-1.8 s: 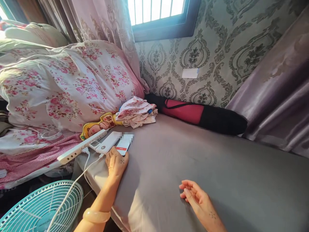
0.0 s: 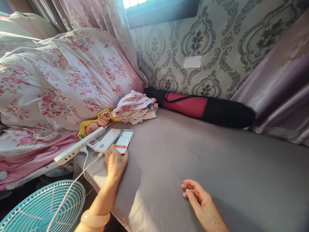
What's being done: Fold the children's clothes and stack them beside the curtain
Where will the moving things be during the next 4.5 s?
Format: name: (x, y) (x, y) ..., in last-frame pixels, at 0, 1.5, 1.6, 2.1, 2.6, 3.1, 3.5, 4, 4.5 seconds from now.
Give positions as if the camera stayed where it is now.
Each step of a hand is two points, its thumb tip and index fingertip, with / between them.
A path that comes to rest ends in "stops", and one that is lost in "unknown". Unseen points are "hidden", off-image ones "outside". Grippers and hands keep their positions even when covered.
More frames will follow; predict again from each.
pink heart-print child's long-sleeve shirt: (134, 101) (138, 100) (138, 99) (168, 126) (188, 162) (236, 170) (242, 206) (232, 198) (241, 194)
left hand: (125, 151)/(114, 145) (131, 98)/(131, 100) (133, 96)/(134, 98) (176, 106)/(168, 112) (211, 149)/(206, 161) (203, 167)/(219, 157) (231, 179)/(229, 177) (225, 179)/(218, 171) (180, 164)/(186, 160)
right hand: (186, 190)/(183, 186) (188, 188)/(183, 186) (188, 188)/(183, 186) (189, 188)/(184, 186) (202, 162)/(199, 148) outside (284, 221)/(272, 217) (243, 182)/(236, 176) (269, 183)/(262, 180)

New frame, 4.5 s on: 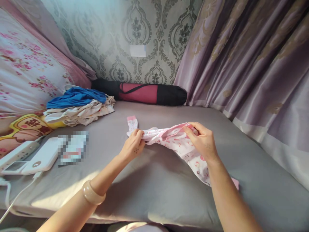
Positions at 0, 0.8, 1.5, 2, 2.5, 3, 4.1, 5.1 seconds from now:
pink heart-print child's long-sleeve shirt: (178, 142) (162, 156) (155, 150) (152, 157) (171, 113) (173, 109) (171, 113) (164, 137)
left hand: (141, 141)/(145, 137) (147, 136)/(150, 136) (144, 125)/(143, 129) (138, 134)/(140, 135) (154, 80)/(154, 82) (158, 77)/(155, 82) (161, 83)/(158, 85) (150, 89)/(148, 91)
right hand: (185, 127)/(184, 128) (174, 135)/(174, 136) (178, 130)/(178, 131) (172, 148)/(171, 141) (199, 92)/(200, 88) (205, 90)/(197, 95) (199, 83)/(193, 88) (198, 93)/(194, 97)

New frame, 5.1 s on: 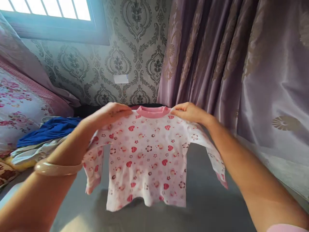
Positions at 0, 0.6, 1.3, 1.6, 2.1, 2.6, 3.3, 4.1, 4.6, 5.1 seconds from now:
pink heart-print child's long-sleeve shirt: (149, 157) (150, 171) (148, 163) (148, 164) (146, 162) (148, 158) (148, 153) (146, 155) stops
left hand: (131, 114)/(130, 115) (139, 138)/(137, 140) (138, 134)/(139, 135) (141, 134)/(141, 135) (141, 133)/(140, 134) (160, 137)/(162, 138) (165, 139)/(166, 136) (170, 143)/(167, 137) stops
right hand: (170, 113)/(169, 116) (161, 137)/(162, 138) (156, 132)/(155, 131) (154, 132)/(153, 132) (153, 131)/(153, 131) (188, 150)/(189, 152) (197, 134)/(196, 133) (199, 137)/(200, 137) (188, 133)/(187, 134) (173, 135)/(171, 137)

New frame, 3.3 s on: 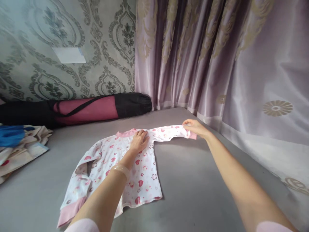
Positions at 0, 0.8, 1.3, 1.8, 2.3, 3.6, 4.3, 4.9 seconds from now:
pink heart-print child's long-sleeve shirt: (127, 161) (125, 161) (124, 162) (124, 163) (124, 163) (125, 165) (121, 169) (122, 171)
left hand: (147, 137)/(148, 133) (154, 142)/(151, 134) (154, 142)/(151, 134) (154, 142)/(153, 136) (154, 142)/(153, 136) (155, 144)/(153, 135) (146, 212)/(146, 202) (155, 194)/(154, 196)
right hand: (184, 128)/(183, 126) (185, 129)/(187, 128) (174, 126)/(173, 127) (157, 131)/(155, 133) (154, 130)/(153, 130) (182, 133)/(183, 129) (153, 177)/(163, 187) (163, 189)/(169, 191)

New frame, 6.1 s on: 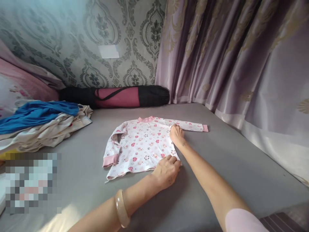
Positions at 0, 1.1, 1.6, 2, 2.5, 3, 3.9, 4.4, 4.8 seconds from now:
left hand: (179, 169)/(179, 168) (106, 147)/(104, 147) (88, 134)/(88, 133) (85, 130)/(81, 134) (84, 128)/(81, 129) (91, 125)/(87, 125) (139, 125)/(139, 120) (124, 126)/(126, 123) (117, 167)/(110, 172)
right hand: (172, 129)/(172, 128) (159, 144)/(160, 135) (156, 136)/(155, 138) (129, 123)/(127, 125) (120, 128)/(122, 122) (119, 127)/(121, 122) (147, 122)/(151, 118) (143, 126)/(144, 120) (122, 142)/(124, 134)

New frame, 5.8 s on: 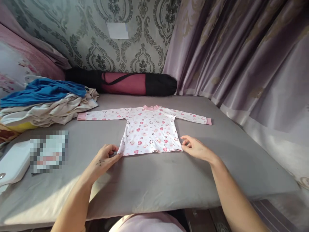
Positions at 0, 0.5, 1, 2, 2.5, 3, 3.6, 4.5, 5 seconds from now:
right hand: (182, 145)/(179, 139) (181, 146)/(178, 143) (181, 146)/(177, 141) (184, 141)/(180, 146) (156, 127)/(157, 120) (167, 146)/(162, 137) (150, 149)/(146, 139) (169, 126)/(167, 132) (155, 111)/(158, 107)

